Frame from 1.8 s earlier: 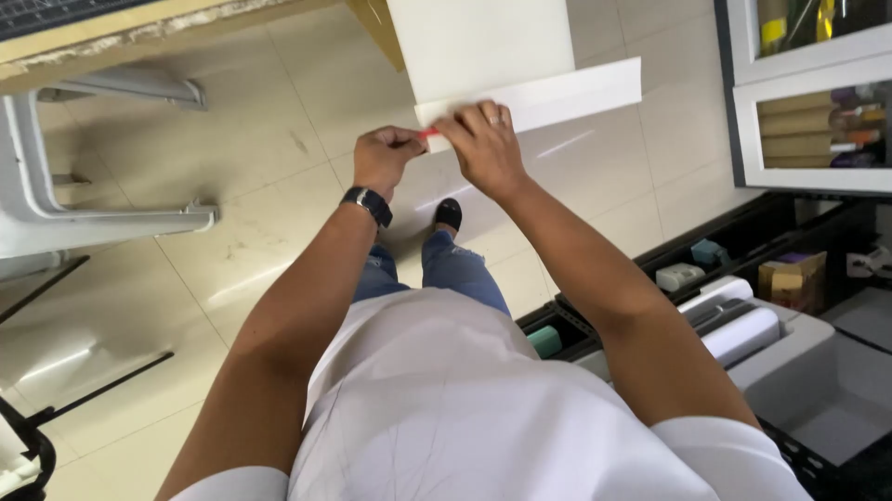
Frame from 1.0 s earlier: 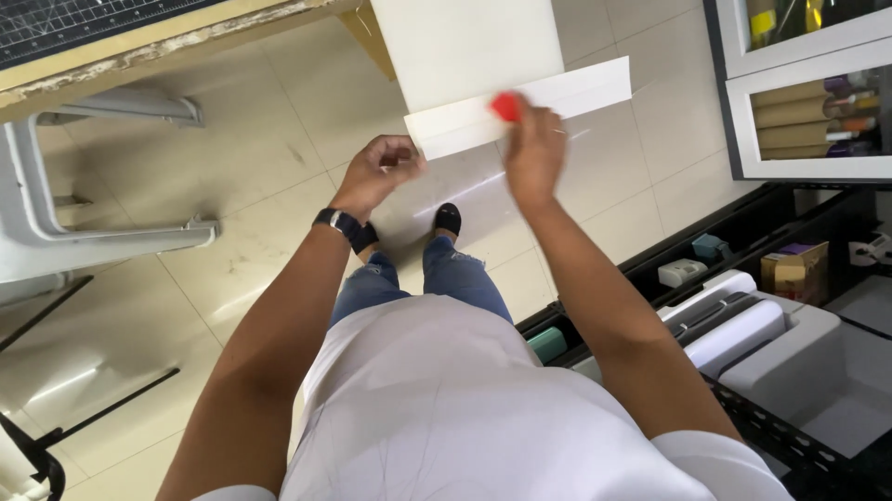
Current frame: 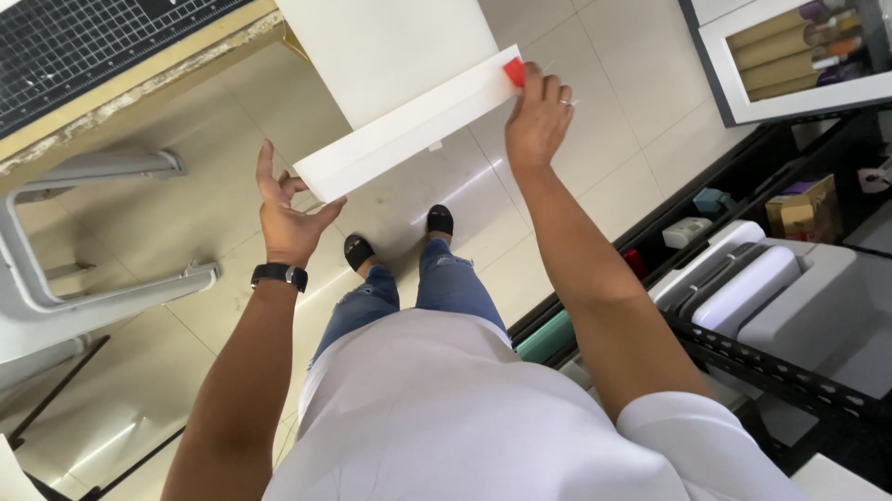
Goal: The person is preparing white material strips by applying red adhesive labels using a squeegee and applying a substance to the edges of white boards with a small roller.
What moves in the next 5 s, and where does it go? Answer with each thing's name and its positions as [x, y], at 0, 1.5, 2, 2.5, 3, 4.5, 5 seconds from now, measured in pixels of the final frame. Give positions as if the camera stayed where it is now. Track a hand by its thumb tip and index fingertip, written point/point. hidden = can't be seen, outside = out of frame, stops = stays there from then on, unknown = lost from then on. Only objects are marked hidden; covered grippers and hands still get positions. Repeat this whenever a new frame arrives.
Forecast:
red plastic squeegee: [519, 75] [557, 73] [528, 75] [513, 64] [432, 112] [483, 89] [460, 45]
left hand: [339, 199]/[262, 145] [502, 100]/[517, 85] [464, 131]/[467, 107] [429, 149]/[419, 131] [427, 154]/[380, 114] [405, 159]/[363, 86] [407, 173]/[331, 80]
right hand: [532, 93]/[530, 65] [556, 83]/[554, 69] [532, 79]/[528, 70] [520, 63]/[510, 55] [447, 111]/[426, 102] [496, 114]/[499, 95] [477, 69]/[475, 18]

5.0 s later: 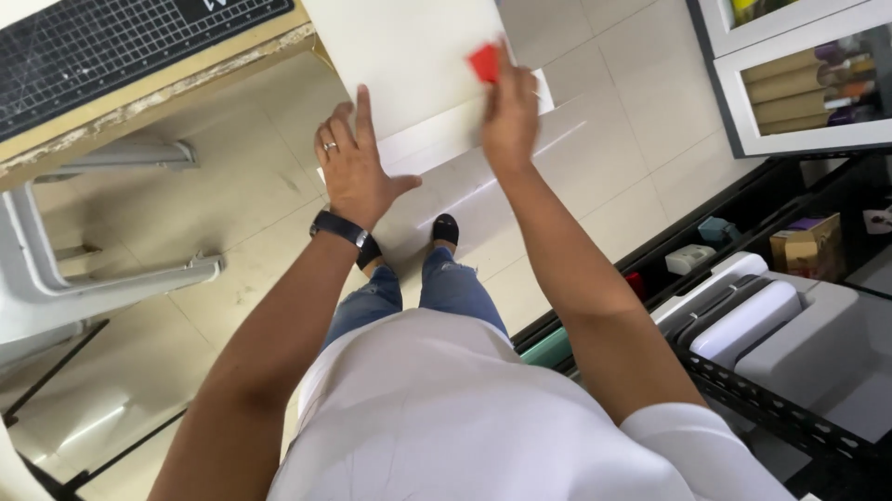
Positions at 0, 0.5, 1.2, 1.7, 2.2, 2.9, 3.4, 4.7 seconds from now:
red plastic squeegee: [486, 65] [416, 49] [416, 49] [416, 49] [416, 49] [455, 48] [542, 106] hidden
white paper-covered folded board: [436, 138] [442, 154] [591, 188] [478, 158] [441, 134] stops
left hand: [423, 185]/[359, 91] [393, 214]/[385, 194] [437, 301]/[447, 281] [417, 218]/[430, 193] [421, 172]/[430, 159] [424, 177]/[422, 144] [423, 172]/[419, 141] [400, 173]/[402, 133]
right hand: [500, 90]/[504, 41] [536, 143]/[554, 125] [586, 177]/[576, 182] [529, 175]/[508, 164] [497, 143]/[519, 132] [465, 73]/[464, 22] [545, 124]/[555, 90] [419, 192]/[404, 162]

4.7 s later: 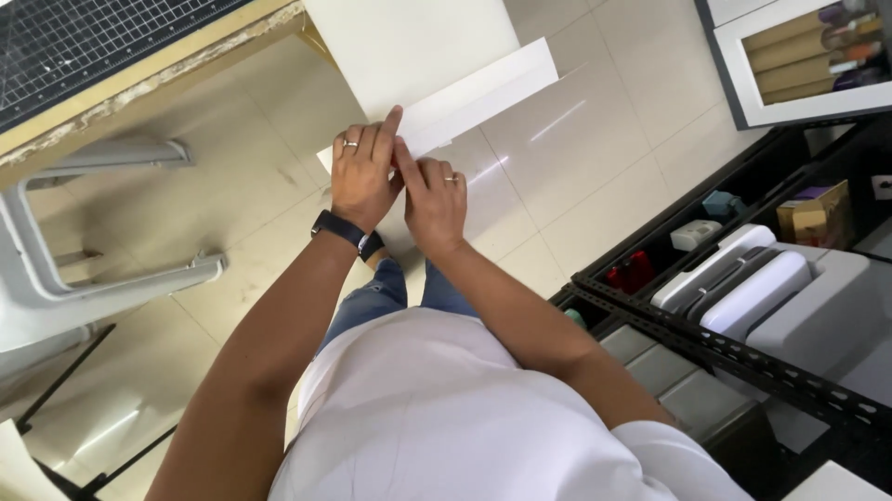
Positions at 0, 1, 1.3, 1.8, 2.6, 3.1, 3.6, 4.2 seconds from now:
red plastic squeegee: hidden [527, 91] [403, 153] [426, 135] [423, 135] [393, 27] [340, 17] [340, 17]
white paper-covered folded board: [442, 116] [439, 116] [466, 106] [475, 99] [476, 99] [483, 95] [475, 99] [480, 83]
left hand: [398, 154]/[396, 111] [361, 191]/[292, 126] [391, 174]/[331, 117] [399, 167]/[348, 112] [403, 165]/[341, 105] [412, 165]/[342, 93] [423, 139]/[437, 116] [433, 127]/[442, 105]
right hand: [418, 173]/[400, 142] [532, 106]/[543, 71] [422, 173]/[409, 136] [436, 154]/[431, 133] [439, 161]/[429, 124] [422, 24]/outside [521, 109]/[503, 132] [528, 36]/[510, 43]

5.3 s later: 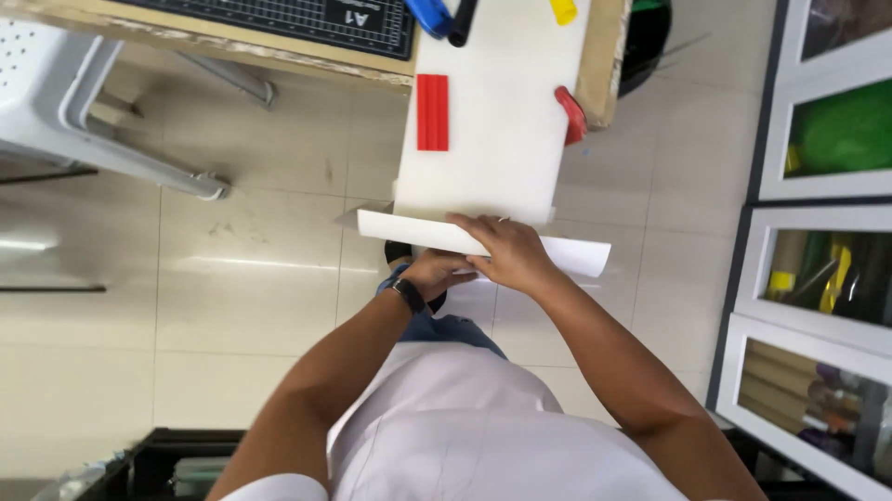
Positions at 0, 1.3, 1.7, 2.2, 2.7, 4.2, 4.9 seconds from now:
white paper-covered folded board: [482, 244] [532, 203] [580, 176] [580, 176] [580, 176] [580, 176] [539, 233]
small yellow-handled roller: [563, 10] outside outside outside outside outside outside
black-handled cream roller: [463, 19] [463, 19] [463, 19] outside outside outside outside
left hand: [485, 266]/[470, 228] [513, 223]/[483, 218] [503, 208]/[441, 238] outside [487, 9]/outside [480, 212]/[414, 252] [515, 228]/[454, 246]
right hand: [470, 256]/[450, 214] outside outside outside outside outside outside

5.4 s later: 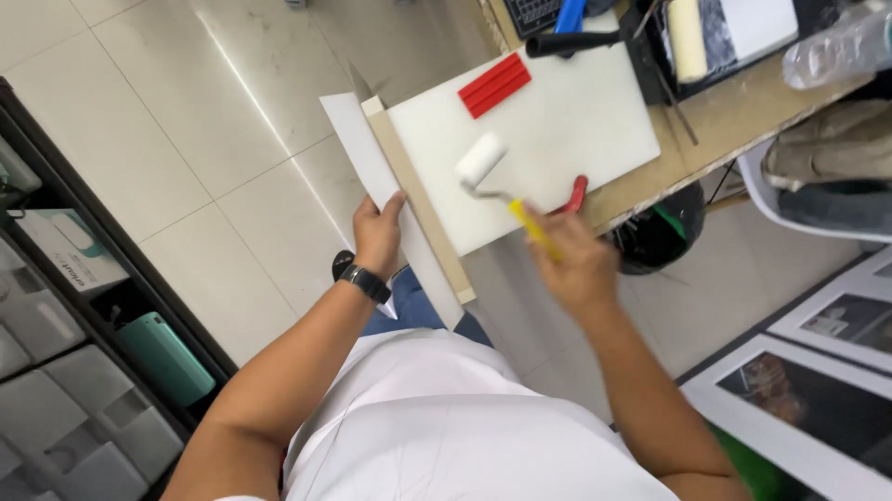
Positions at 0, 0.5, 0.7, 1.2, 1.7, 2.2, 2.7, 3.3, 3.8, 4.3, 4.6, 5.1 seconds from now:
white paper-covered folded board: [400, 206] [379, 210] [375, 211] [379, 211] [374, 212] [365, 205] [359, 204] [351, 207] stops
small yellow-handled roller: [510, 202] [444, 271] [466, 335] [465, 316] [459, 312] [445, 297] [431, 268] [379, 170] [358, 134] [370, 128] [374, 124] [378, 165]
left hand: [400, 192]/[395, 187] [396, 187]/[396, 188] [391, 191]/[391, 191] [393, 188]/[392, 187] [389, 188]/[392, 189] [382, 185]/[390, 189] stops
right hand: [530, 236]/[525, 208] [458, 308]/[454, 285] [481, 375]/[477, 351] [477, 356]/[474, 331] [470, 350]/[466, 325] [456, 335]/[453, 308] [443, 310]/[440, 280] [391, 213]/[391, 179] [373, 182]/[371, 144] [383, 176]/[381, 140] [388, 170]/[385, 136] [390, 208]/[388, 175]

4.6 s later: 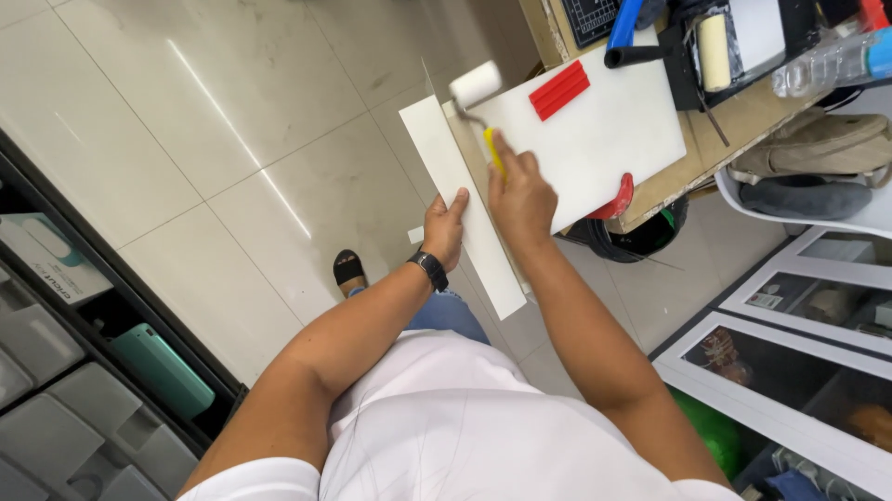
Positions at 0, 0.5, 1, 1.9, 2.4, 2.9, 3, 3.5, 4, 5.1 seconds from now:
red plastic squeegee: [559, 89] [559, 89] [559, 89] [559, 89] [559, 89] [559, 89] [559, 89] [559, 89] [559, 89] [567, 68]
white paper-covered folded board: [467, 203] [467, 204] [468, 205] [470, 200] [470, 198] [469, 193] [470, 193] [474, 192] [489, 191] [478, 135]
small yellow-handled roller: [485, 124] [484, 163] [485, 173] [525, 263] [531, 271] [555, 315] [555, 309] [611, 323] [748, 140] hidden
left hand: [464, 182]/[470, 189] [464, 182]/[470, 188] [466, 183]/[472, 186] [463, 183]/[470, 184] [462, 182]/[467, 180] [460, 179]/[464, 177] [461, 181]/[464, 178] [460, 177]/[466, 176] [488, 187]/[483, 175] [472, 185]/[484, 177]
right hand: [494, 168]/[495, 135] [494, 203]/[494, 173] [497, 214]/[497, 183] [533, 302]/[535, 274] [543, 308]/[542, 283] [564, 349]/[564, 326] [564, 343]/[563, 321] [606, 360]/[622, 338] [729, 168]/[756, 145] [551, 69]/[582, 73]

